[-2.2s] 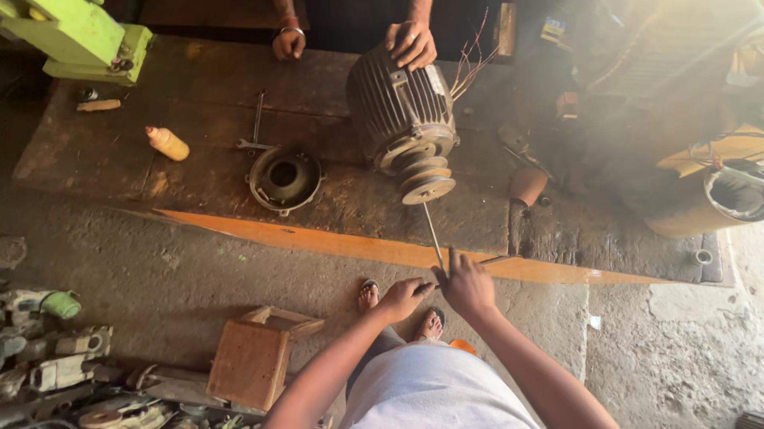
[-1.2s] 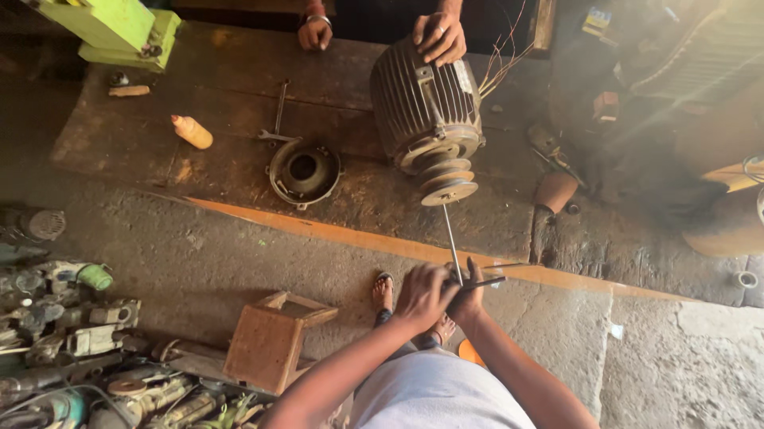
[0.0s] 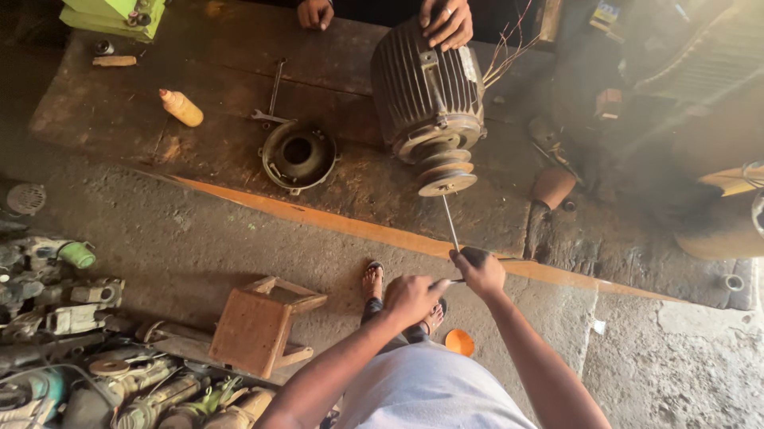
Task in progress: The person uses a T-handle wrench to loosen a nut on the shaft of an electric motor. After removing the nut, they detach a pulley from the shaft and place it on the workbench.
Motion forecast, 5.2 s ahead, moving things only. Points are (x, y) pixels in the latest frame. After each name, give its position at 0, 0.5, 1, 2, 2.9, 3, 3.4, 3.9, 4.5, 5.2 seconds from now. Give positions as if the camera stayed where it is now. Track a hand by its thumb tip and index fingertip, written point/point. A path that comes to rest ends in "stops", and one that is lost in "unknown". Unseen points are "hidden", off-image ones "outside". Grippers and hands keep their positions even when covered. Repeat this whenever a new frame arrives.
left hand: (446, 284)/(429, 293) (451, 267)/(445, 252) (451, 284)/(440, 252) (432, 277)/(424, 277) (440, 276)/(430, 267) (440, 279)/(434, 264) (452, 290)/(454, 287) (445, 297)/(437, 298) (424, 289)/(427, 280) (529, 267)/(503, 273)
right hand: (456, 253)/(461, 263) (448, 254)/(438, 252) (443, 264)/(453, 251) (438, 264)/(436, 265) (449, 253)/(436, 257) (445, 257)/(436, 259) (434, 271)/(455, 272) (445, 271)/(451, 265) (446, 263)/(434, 261) (461, 256)/(440, 251)

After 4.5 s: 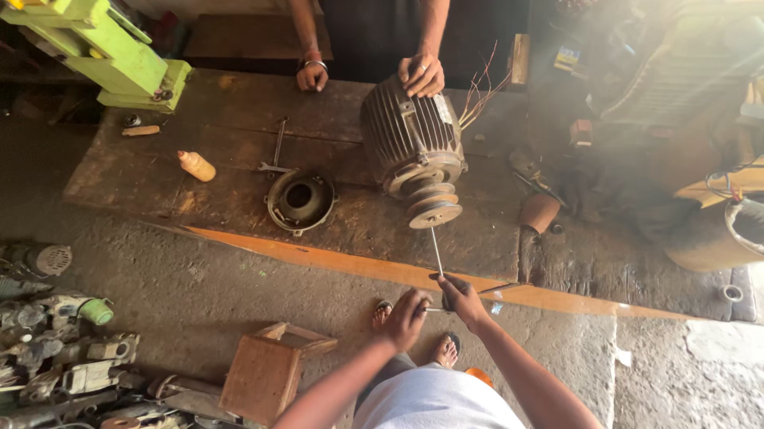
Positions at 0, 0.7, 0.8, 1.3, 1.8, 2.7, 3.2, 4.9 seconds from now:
metal T-handle wrench: (438, 255) (442, 245) (441, 247) (435, 261) (433, 258) (444, 235) (435, 246) (437, 247)
left hand: (423, 304)/(425, 296) (520, 276)/(498, 285) (486, 275)/(485, 274) (439, 317)/(434, 324) (436, 314)/(422, 321) (542, 285)/(534, 270) (436, 296)/(438, 295) (508, 316)/(508, 297)
right hand: (444, 280)/(434, 280) (459, 274)/(439, 271) (460, 272)/(439, 269) (443, 286)/(445, 291) (438, 288)/(445, 289) (457, 269)/(440, 264) (442, 270)/(433, 276) (445, 270)/(439, 278)

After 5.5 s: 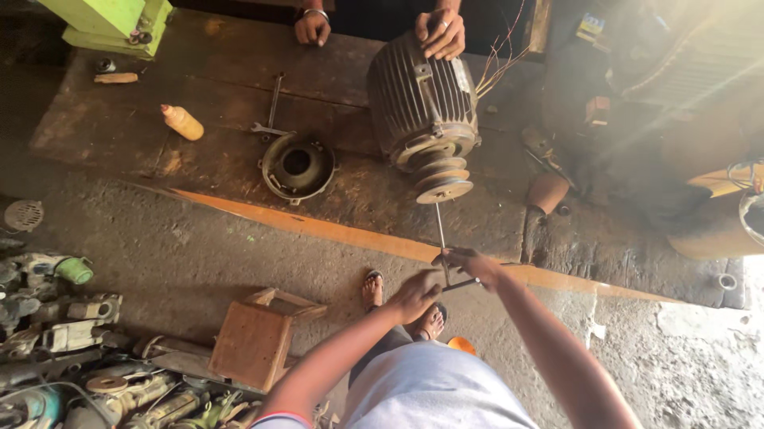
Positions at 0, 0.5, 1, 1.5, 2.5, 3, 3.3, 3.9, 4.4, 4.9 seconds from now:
left hand: (441, 285)/(436, 280) (436, 297)/(435, 301) (439, 303)/(426, 299) (457, 288)/(457, 284) (434, 278)/(431, 271) (444, 293)/(444, 298) (441, 292)/(446, 293) (445, 293)/(437, 295) (432, 266)/(436, 273) (438, 249)/(430, 269)
right hand: (448, 252)/(439, 264) (435, 276)/(447, 257) (437, 263)/(433, 260) (444, 261)/(445, 260) (445, 256)/(432, 258) (428, 274)/(444, 258) (438, 273)/(450, 245) (447, 265)/(449, 247) (441, 259)/(445, 256) (443, 261)/(446, 260)

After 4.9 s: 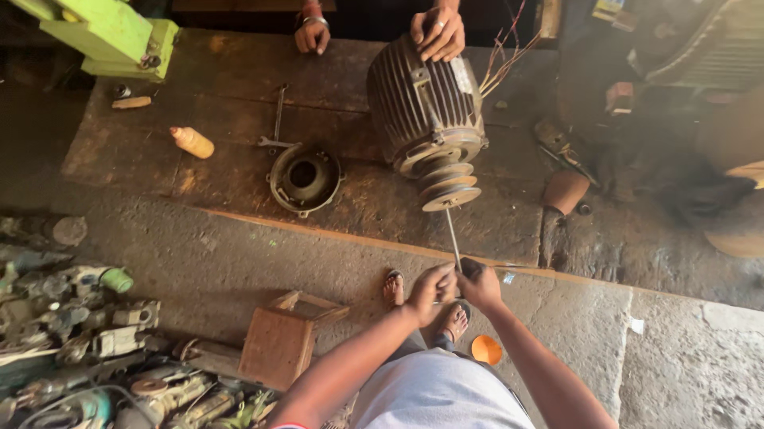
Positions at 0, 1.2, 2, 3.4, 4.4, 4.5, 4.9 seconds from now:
metal T-handle wrench: (454, 238) (453, 242) (449, 246) (457, 256) stops
left hand: (444, 265)/(437, 284) (485, 299)/(482, 295) (474, 300)/(471, 294) (463, 316)/(450, 319) (453, 281)/(464, 294) (460, 286)/(467, 282) (474, 300)/(478, 283)
right hand: (454, 273)/(458, 272) (440, 295)/(451, 288) (462, 294)/(469, 297) (459, 290)/(469, 297) (457, 296)/(461, 298) (459, 296)/(461, 297) (462, 301)/(466, 297)

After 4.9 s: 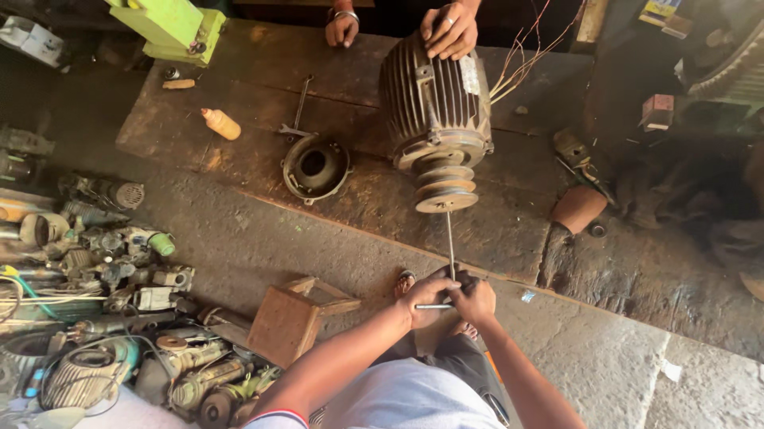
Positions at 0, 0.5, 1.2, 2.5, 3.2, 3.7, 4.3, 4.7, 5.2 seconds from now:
metal T-handle wrench: (451, 242) (469, 241) (459, 265) (420, 225) (416, 233) (430, 248) (406, 247) (389, 245) (403, 246)
left hand: (454, 282)/(462, 267) (467, 284)/(469, 277) (445, 304)/(452, 294) (474, 296)/(485, 287) (467, 301)/(479, 290) (440, 286)/(458, 271) (453, 222)/(467, 218) (440, 240)/(456, 229) (452, 256)/(468, 254)
right hand: (451, 285)/(457, 283) (459, 288)/(461, 295) (464, 289)/(463, 279) (440, 278)/(440, 274) (428, 283)/(432, 283) (443, 291)/(461, 270) (460, 286)/(462, 261) (439, 284)/(448, 259) (469, 298)/(469, 270)

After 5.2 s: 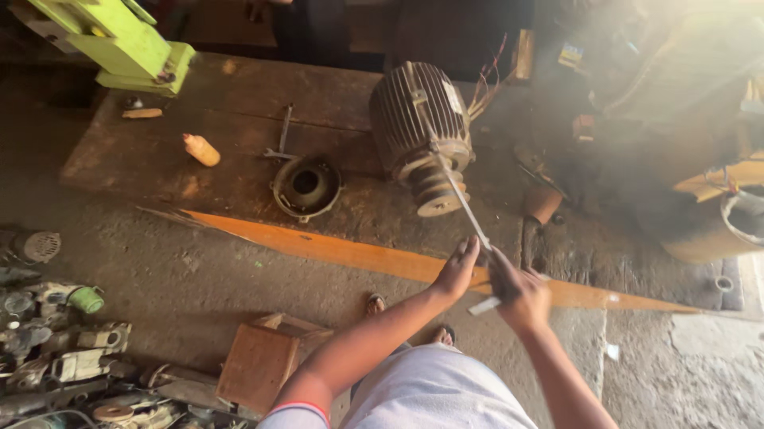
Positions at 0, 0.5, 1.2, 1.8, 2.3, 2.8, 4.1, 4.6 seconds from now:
metal T-handle wrench: (469, 214) (536, 207) (517, 139) stops
finned electric motor with pulley: (421, 126) (421, 126) (428, 116) (429, 137) (419, 107) (434, 125) (412, 131) (422, 137)
left hand: (473, 242)/(483, 241) (372, 223)/(365, 205) (436, 110)/(394, 77) (411, 116)/(403, 81) (390, 145)/(377, 118) (396, 153)/(386, 145) (367, 133)/(347, 115) (367, 200)/(363, 182)
right hand: (495, 278)/(496, 251) (562, 259)/(551, 239) (465, 153)/(452, 167) (436, 200)/(427, 201) (478, 104)/(485, 107) (492, 84)/(484, 100) (455, 169)/(475, 153) (474, 165)/(475, 175)

